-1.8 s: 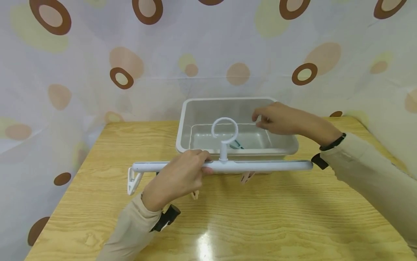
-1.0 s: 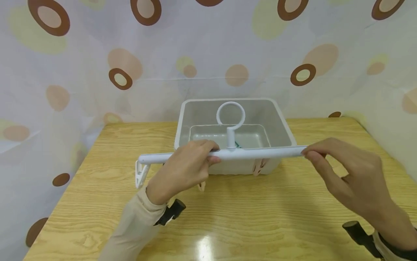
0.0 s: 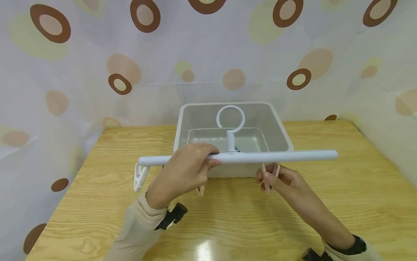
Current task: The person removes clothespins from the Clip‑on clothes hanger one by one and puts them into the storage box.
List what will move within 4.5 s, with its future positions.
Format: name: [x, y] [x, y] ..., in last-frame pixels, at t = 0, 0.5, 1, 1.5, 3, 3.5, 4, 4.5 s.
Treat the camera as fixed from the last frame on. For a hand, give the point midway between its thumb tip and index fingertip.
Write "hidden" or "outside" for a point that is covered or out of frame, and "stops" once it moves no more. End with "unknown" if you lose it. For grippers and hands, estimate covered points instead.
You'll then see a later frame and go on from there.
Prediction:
pink clothespin: [269, 178] [281, 169] [288, 169] [287, 174] [303, 136] [293, 128] [274, 122] [258, 117]
dark teal clothespin: hidden hidden [169, 167] [164, 166] [167, 173] stops
right hand: [265, 176] [272, 168] [281, 166] [279, 169] [295, 135] [287, 129] [273, 127] [261, 124]

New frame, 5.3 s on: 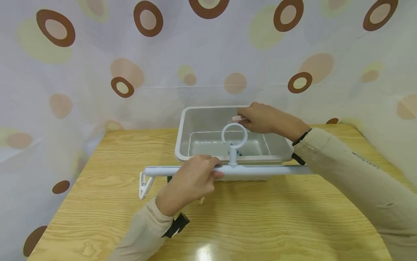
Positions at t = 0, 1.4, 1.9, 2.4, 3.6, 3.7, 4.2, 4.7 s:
pale blue plastic hanger: [233, 170] [231, 172] [237, 182] [241, 186] [244, 171] [244, 171] [249, 155] [258, 146]
pink clothespin: [238, 118] [223, 144] [229, 153] [235, 164] stops
pale orange clothespin: [201, 200] [199, 200] [203, 213] [206, 219] [209, 208] [209, 207] [211, 176] [214, 166]
dark teal clothespin: [169, 179] [167, 179] [169, 188] [171, 193] hidden hidden [176, 165] [180, 160]
white clothespin: [145, 186] [142, 184] [143, 195] [145, 201] [144, 193] [143, 192] [150, 170] [147, 153]
left hand: [227, 171] [225, 172] [227, 182] [232, 185] [237, 172] [237, 170] [231, 169] [224, 171]
right hand: [244, 125] [234, 142] unknown

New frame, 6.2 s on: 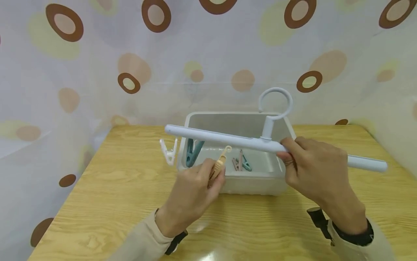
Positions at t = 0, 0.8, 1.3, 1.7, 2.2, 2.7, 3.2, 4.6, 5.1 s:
pale blue plastic hanger: [266, 145] [264, 139] [270, 135] [271, 134] [270, 135] [269, 136] [276, 124] [276, 124] [276, 131]
pale orange clothespin: [219, 165] [239, 162] [242, 156] [245, 156] [245, 154] [244, 153] [244, 149] [235, 165] [235, 165]
dark teal clothespin: [192, 154] [196, 156] [201, 150] [200, 150] [201, 151] [201, 151] [206, 137] [203, 142] [204, 144]
white clothespin: [169, 153] [176, 158] [181, 152] [181, 152] [181, 152] [181, 152] [186, 137] [172, 133] [175, 140]
left hand: [223, 173] [238, 161] [240, 158] [245, 159] [245, 156] [244, 156] [242, 155] [217, 136] [214, 144]
right hand: [286, 148] [284, 136] [289, 133] [290, 133] [290, 133] [289, 134] [296, 123] [295, 125] [295, 130]

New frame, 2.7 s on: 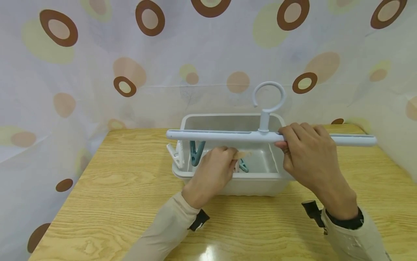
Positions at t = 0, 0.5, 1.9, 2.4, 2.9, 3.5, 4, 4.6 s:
pale blue plastic hanger: [263, 137] [270, 125] [269, 126] [269, 132] [271, 131] [274, 127] [283, 123] [295, 115]
pale orange clothespin: [238, 154] [238, 151] [230, 167] stops
dark teal clothespin: [196, 154] [201, 139] [198, 144] [198, 147] [199, 147] [207, 155] [203, 157] [203, 150]
white clothespin: [177, 155] [181, 140] [167, 136] [170, 143] [177, 139] [186, 139] [192, 136] [198, 126]
left hand: [239, 158] [237, 156] [211, 139] [208, 147] [204, 144] [213, 155] [211, 155] [210, 152]
right hand: [283, 135] [289, 125] [288, 126] [288, 131] [288, 134] [292, 127] [300, 123] [311, 115]

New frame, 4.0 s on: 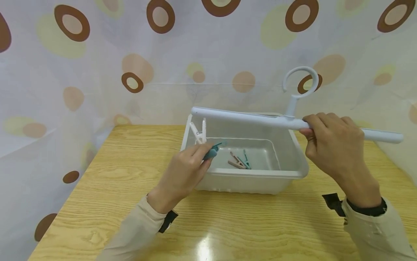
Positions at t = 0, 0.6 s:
pale blue plastic hanger: [289, 123] [302, 115]
white clothespin: [199, 133] [206, 124]
right hand: [306, 124] [318, 116]

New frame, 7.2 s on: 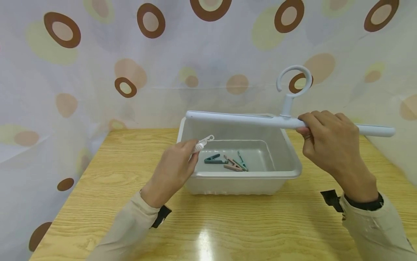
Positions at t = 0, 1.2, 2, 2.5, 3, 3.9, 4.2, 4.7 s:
pale blue plastic hanger: [285, 122] [283, 126] [284, 137] [282, 148] [276, 169] [259, 211] [253, 229] [248, 237]
white clothespin: [200, 146] [205, 166] stops
left hand: [204, 149] [211, 144] [192, 135] stops
right hand: [302, 122] [299, 127] [301, 138] [297, 149] [292, 168] [278, 207] [274, 223] [264, 234]

